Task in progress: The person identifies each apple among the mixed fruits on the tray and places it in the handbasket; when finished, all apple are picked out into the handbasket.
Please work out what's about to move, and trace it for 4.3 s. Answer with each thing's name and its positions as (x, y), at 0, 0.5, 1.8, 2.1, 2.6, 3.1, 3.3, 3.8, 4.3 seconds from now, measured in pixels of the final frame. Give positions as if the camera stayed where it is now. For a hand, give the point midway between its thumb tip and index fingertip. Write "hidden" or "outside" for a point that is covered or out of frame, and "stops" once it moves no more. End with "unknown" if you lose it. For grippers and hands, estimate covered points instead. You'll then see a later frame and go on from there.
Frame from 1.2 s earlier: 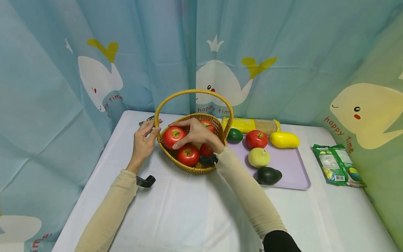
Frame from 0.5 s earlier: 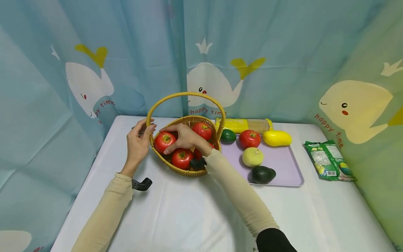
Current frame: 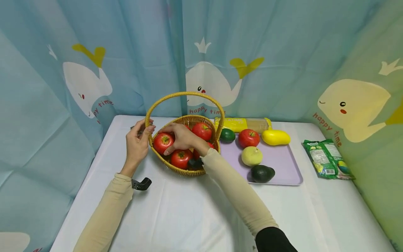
right hand: (169, 143) (169, 143) (232, 137) (247, 133) (258, 131) (257, 133) stops

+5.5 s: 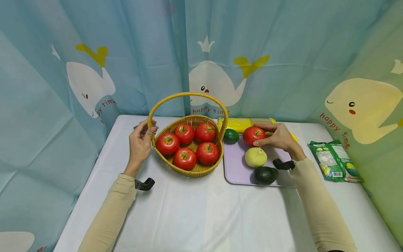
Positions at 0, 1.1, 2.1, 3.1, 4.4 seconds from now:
red apple: (254, 136) (246, 134) (233, 140) (209, 149) (195, 138)
right hand: (262, 133) (254, 132) (241, 138) (217, 147) (200, 136)

